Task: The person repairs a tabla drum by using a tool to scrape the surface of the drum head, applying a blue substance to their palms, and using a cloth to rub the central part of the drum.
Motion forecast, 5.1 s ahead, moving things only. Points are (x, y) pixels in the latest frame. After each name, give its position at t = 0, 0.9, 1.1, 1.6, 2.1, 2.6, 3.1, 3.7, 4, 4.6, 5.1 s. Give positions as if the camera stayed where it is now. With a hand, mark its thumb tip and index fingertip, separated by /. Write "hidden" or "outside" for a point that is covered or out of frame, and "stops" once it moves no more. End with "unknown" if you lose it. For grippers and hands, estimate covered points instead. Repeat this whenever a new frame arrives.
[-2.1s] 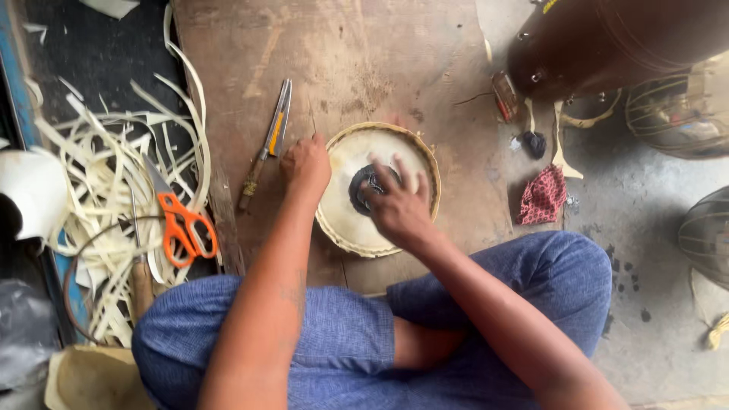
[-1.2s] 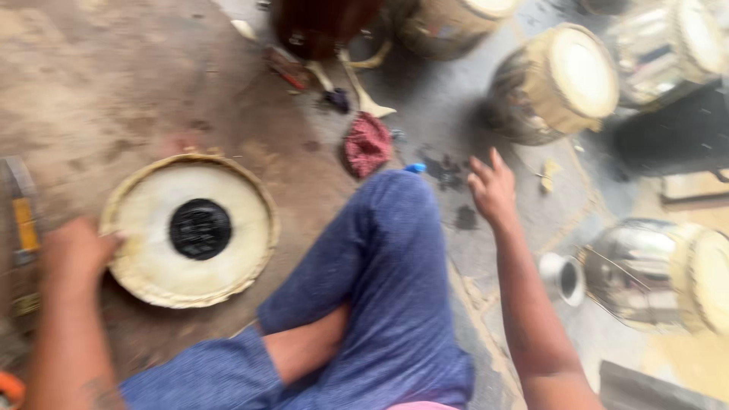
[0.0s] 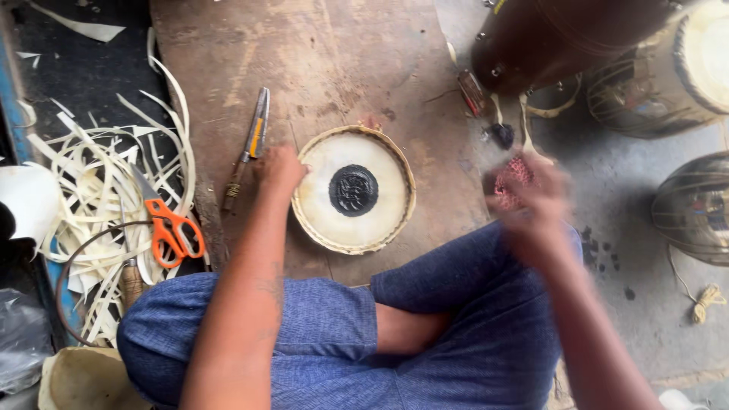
left hand: (311, 168)/(286, 152) (303, 167)/(292, 153) (307, 172)/(288, 153) (308, 174)/(288, 154) (309, 170)/(289, 153) (310, 168)/(285, 148) (310, 169)/(291, 149) (288, 128)/(278, 138) (300, 137)/(291, 148) (304, 155)/(302, 150) (311, 166)/(287, 142)
right hand: (491, 204)/(501, 177) (353, 212)/(342, 190) (349, 210)/(340, 188) (350, 208)/(338, 182) (351, 215)/(337, 192) (371, 200)/(360, 174) (352, 216)/(338, 190) (370, 186)/(372, 156) (346, 216)/(346, 183) (348, 219)/(340, 193) (356, 217)/(344, 196)

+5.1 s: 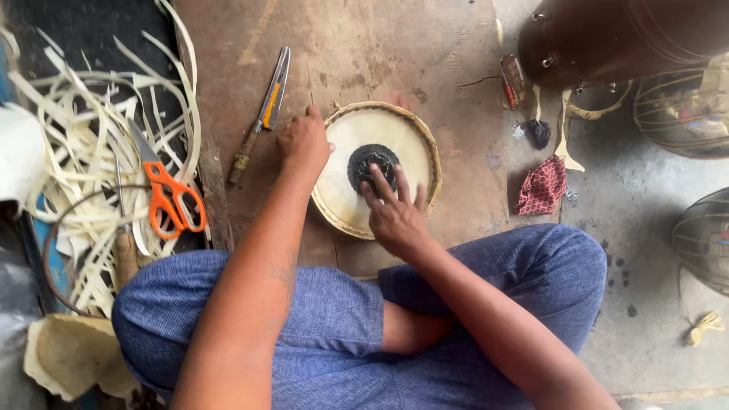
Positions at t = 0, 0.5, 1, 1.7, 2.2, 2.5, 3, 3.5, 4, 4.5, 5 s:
round tabla drum head with black center: (375, 170) (376, 166) (375, 167) (378, 173) (376, 171) (370, 168) (375, 166) (374, 164) (366, 162) (360, 161) (381, 166)
left hand: (333, 145)/(311, 116) (332, 140)/(313, 113) (330, 144)/(310, 114) (340, 153)/(315, 105) (331, 144)/(321, 112) (332, 148)/(306, 106) (332, 152)/(316, 116) (336, 152)/(313, 115) (324, 146)/(299, 118) (313, 146)/(289, 125) (333, 136)/(309, 116)
right hand: (377, 206)/(366, 182) (373, 198)/(362, 172) (376, 192)/(367, 168) (376, 197)/(365, 172) (376, 190)/(368, 164) (389, 183)/(383, 155) (373, 187)/(364, 159) (378, 198)/(369, 173) (641, 288)/(667, 274) (566, 313)/(585, 311) (604, 208)/(619, 189)

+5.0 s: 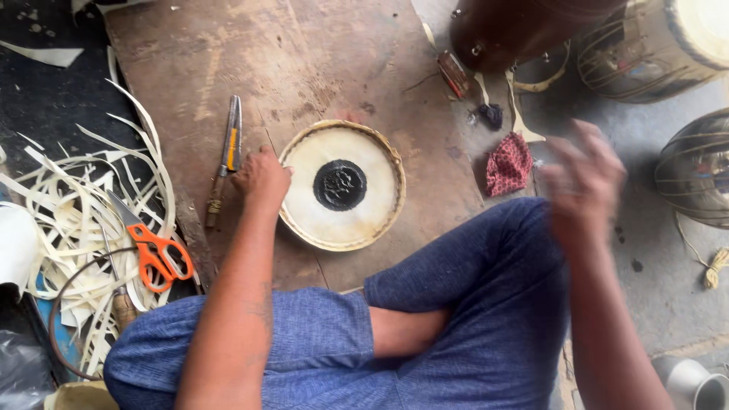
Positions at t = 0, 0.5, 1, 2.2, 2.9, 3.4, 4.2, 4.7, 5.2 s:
round tabla drum head with black center: (341, 184) (338, 186) (338, 182) (336, 187) (332, 188) (329, 195) (334, 191) (333, 188) (332, 195)
left hand: (291, 169)/(266, 156) (288, 167)/(271, 157) (286, 163)/(270, 151) (287, 172)/(266, 151) (285, 181)/(262, 164) (285, 183)/(260, 162) (289, 180)/(266, 161) (287, 181)/(267, 165) (294, 182)/(267, 156)
right hand: (543, 173)/(551, 152) (314, 228)/(313, 189) (319, 217)/(319, 190) (326, 219)/(322, 194) (342, 197)/(334, 171) (325, 224)/(322, 200) (316, 230)/(312, 196) (323, 227)/(315, 204) (321, 230)/(312, 203)

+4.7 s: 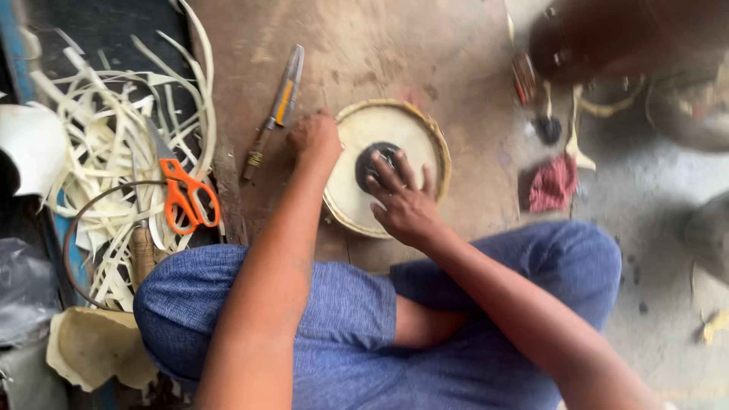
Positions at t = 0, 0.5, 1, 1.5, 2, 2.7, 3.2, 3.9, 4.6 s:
round tabla drum head with black center: (384, 169) (382, 175) (383, 176) (384, 179) (380, 178) (381, 177) (383, 178) (384, 181) (369, 178)
left hand: (341, 152)/(324, 131) (348, 154)/(327, 122) (348, 153)/(326, 122) (345, 154)/(324, 128) (347, 156)/(331, 125) (349, 154)/(334, 121) (349, 154)/(333, 122) (354, 160)/(333, 121) (341, 159)/(325, 115)
right hand: (375, 206)/(371, 181) (372, 208)/(368, 180) (377, 202)/(369, 174) (379, 202)/(368, 174) (374, 210)/(371, 180) (386, 206)/(377, 176) (386, 202)/(375, 175) (379, 206)/(369, 178) (672, 272)/(687, 254)

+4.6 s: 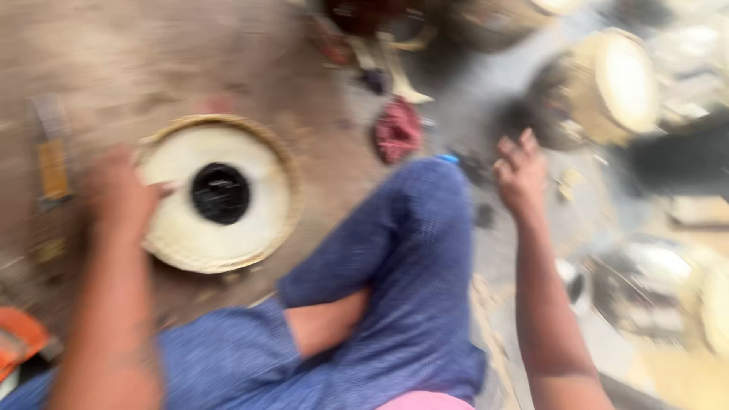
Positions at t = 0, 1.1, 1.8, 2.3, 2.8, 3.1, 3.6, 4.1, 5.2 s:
round tabla drum head with black center: (220, 194) (222, 192) (235, 201) (232, 202) (229, 204) (230, 200) (232, 202) (229, 197) (226, 199)
left hand: (175, 188)/(128, 149) (178, 189)/(123, 160) (168, 190)/(123, 166) (175, 188)/(121, 161) (173, 192)/(119, 167) (174, 190)/(118, 165) (175, 190)/(122, 164) (171, 189)/(118, 161) (172, 184)/(121, 158)
right hand: (503, 161)/(508, 142) (477, 224)/(488, 215) (226, 256)/(209, 203) (219, 256)/(211, 216) (219, 260)/(209, 216) (212, 263)/(202, 217) (212, 259)/(204, 212) (207, 254)/(200, 213) (212, 260)/(198, 210)

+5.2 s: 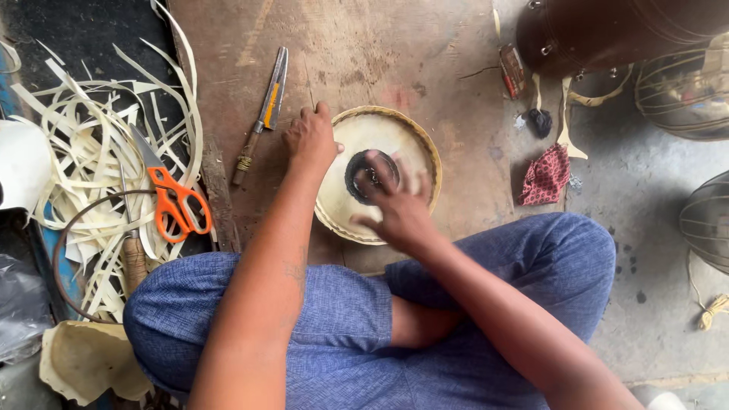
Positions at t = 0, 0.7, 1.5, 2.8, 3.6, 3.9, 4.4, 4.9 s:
left hand: (342, 146)/(319, 110) (337, 142)/(317, 114) (342, 152)/(320, 117) (353, 135)/(332, 113) (344, 142)/(330, 113) (342, 140)/(329, 117) (339, 154)/(311, 109) (340, 153)/(313, 110)
right hand: (356, 220)/(363, 175) (364, 197)/(376, 158) (361, 224)/(370, 180) (358, 215)/(371, 168) (364, 205)/(371, 168) (358, 207)/(365, 172) (365, 213)/(369, 179) (367, 207)/(371, 173)

